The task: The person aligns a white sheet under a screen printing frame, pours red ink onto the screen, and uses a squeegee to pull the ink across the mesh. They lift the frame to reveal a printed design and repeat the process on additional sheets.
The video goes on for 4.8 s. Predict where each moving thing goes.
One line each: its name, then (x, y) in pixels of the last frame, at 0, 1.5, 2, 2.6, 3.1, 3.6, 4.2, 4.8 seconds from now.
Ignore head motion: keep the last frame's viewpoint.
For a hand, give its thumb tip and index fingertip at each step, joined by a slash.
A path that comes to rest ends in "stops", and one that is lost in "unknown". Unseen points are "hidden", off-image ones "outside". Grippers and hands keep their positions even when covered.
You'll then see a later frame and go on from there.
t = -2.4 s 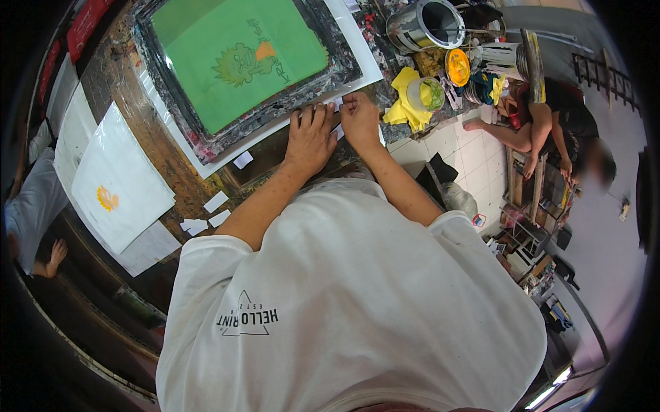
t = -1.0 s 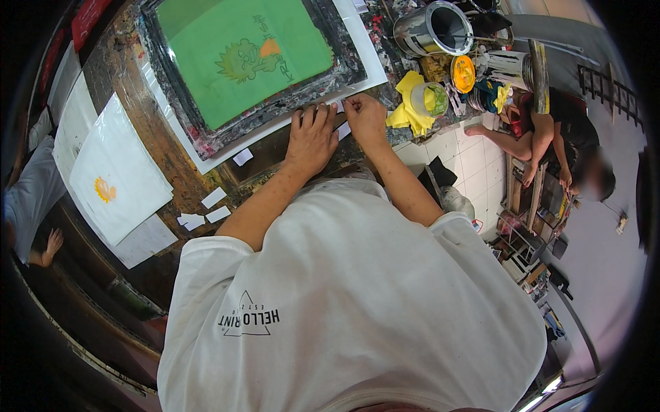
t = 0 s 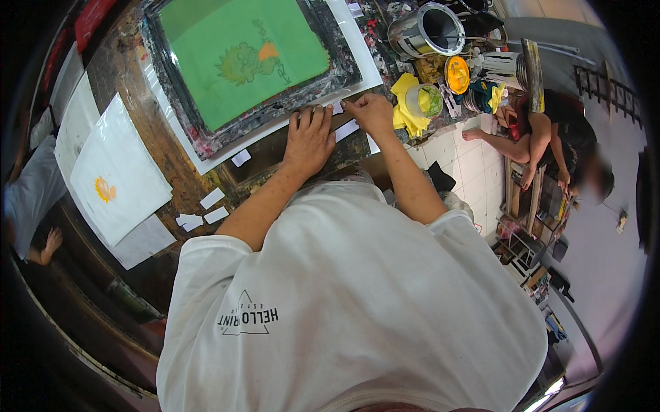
left hand: (333, 135)/(329, 106) (341, 156)/(331, 130) (248, 154)/(243, 161) (199, 154)/(186, 148) (200, 153)/(188, 135) (195, 152)/(179, 141) (248, 157)/(246, 160) (253, 163)/(250, 160)
right hand: (341, 105)/(357, 112) (319, 130)/(322, 126) (271, 155)/(275, 148) (362, 101)/(363, 95) (377, 81)/(376, 65) (315, 122)/(312, 109) (280, 156)/(278, 147) (261, 153)/(265, 148)

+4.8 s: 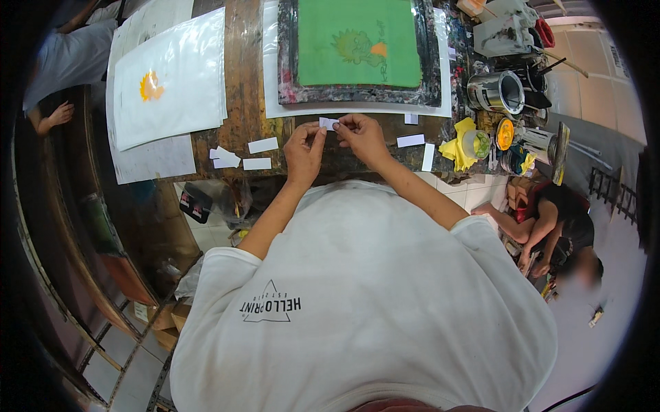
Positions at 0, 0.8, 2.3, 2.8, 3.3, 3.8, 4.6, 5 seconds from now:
small white paper tab: (329, 124) (318, 123) (318, 120) stops
left hand: (324, 130)/(320, 128) (315, 128)/(309, 123) (314, 127)/(299, 120) (315, 127)/(300, 120) (316, 126)/(302, 120) (317, 127)/(311, 120) (324, 136)/(320, 119) (329, 148)/(322, 127)
right hand: (335, 126)/(337, 125) (326, 124)/(338, 116) (327, 122)/(341, 115) (327, 121)/(341, 115) (327, 120)/(340, 114) (330, 133)/(323, 118) (330, 127)/(328, 122) (319, 119)/(326, 122)

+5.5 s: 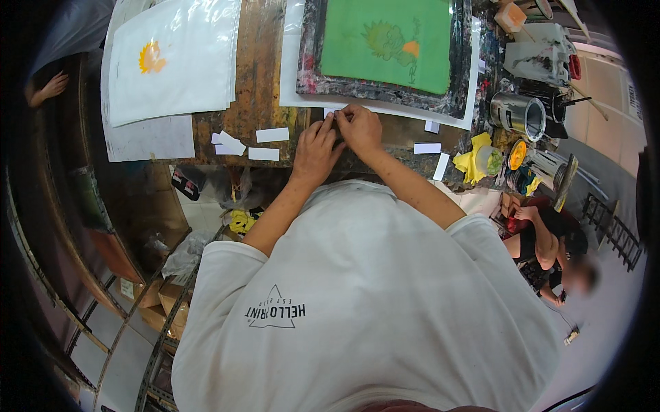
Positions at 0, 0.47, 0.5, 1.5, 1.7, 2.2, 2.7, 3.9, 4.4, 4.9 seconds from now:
left hand: (341, 146)/(333, 132) (342, 148)/(334, 134) (342, 148)/(334, 134) (341, 147)/(331, 125) (340, 149)/(326, 126) (331, 149)/(322, 120) (333, 139)/(332, 120) (360, 152)/(351, 149) (363, 148)/(350, 148) (363, 147)/(349, 148)
right hand: (339, 113)/(343, 116) (340, 112)/(343, 116) (339, 112)/(343, 116) (340, 122)/(340, 116) (341, 126)/(339, 113) (338, 145)/(333, 110) (344, 146)/(338, 134) (476, 69)/(473, 61) (478, 70)/(473, 65) (483, 72)/(480, 67)

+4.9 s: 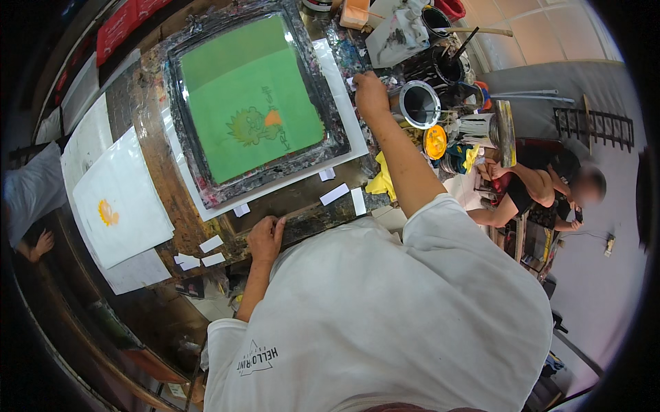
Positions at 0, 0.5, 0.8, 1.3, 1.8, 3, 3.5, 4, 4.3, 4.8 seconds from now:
right hand: (360, 84)/(355, 82) (360, 94)/(356, 91) (360, 94)/(355, 93) (360, 94)/(357, 94) (360, 95)/(356, 94) (359, 95)/(351, 86) (356, 96)/(347, 89) (350, 97)/(347, 93) (348, 100)/(346, 91) (348, 108)/(348, 94)

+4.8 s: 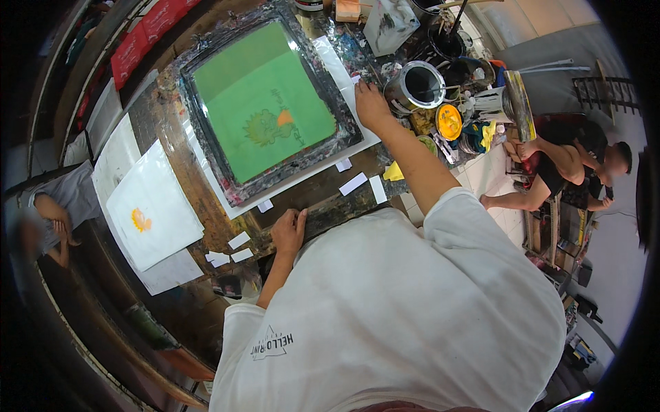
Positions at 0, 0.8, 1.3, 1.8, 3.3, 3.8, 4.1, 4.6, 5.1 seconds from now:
screen printing frame with green mesh: (263, 101) (263, 101) (264, 100) (266, 98) (192, 67) (188, 57) (189, 46) (200, 42) (192, 43)
left hand: (305, 211)/(297, 218) (307, 208)/(298, 214) (310, 210)/(300, 215) (314, 219)/(304, 214) (333, 209)/(314, 181) (331, 207)/(311, 182) (232, 215)/(217, 209) (196, 219)/(181, 213) (166, 212)/(162, 201)
right hand: (361, 99)/(359, 86) (368, 98)/(364, 79) (323, 173)/(308, 157) (321, 157)/(308, 147) (232, 54)/(217, 30) (232, 39)/(215, 14) (237, 31)/(217, 3) (217, 21)/outside (212, 22)/outside

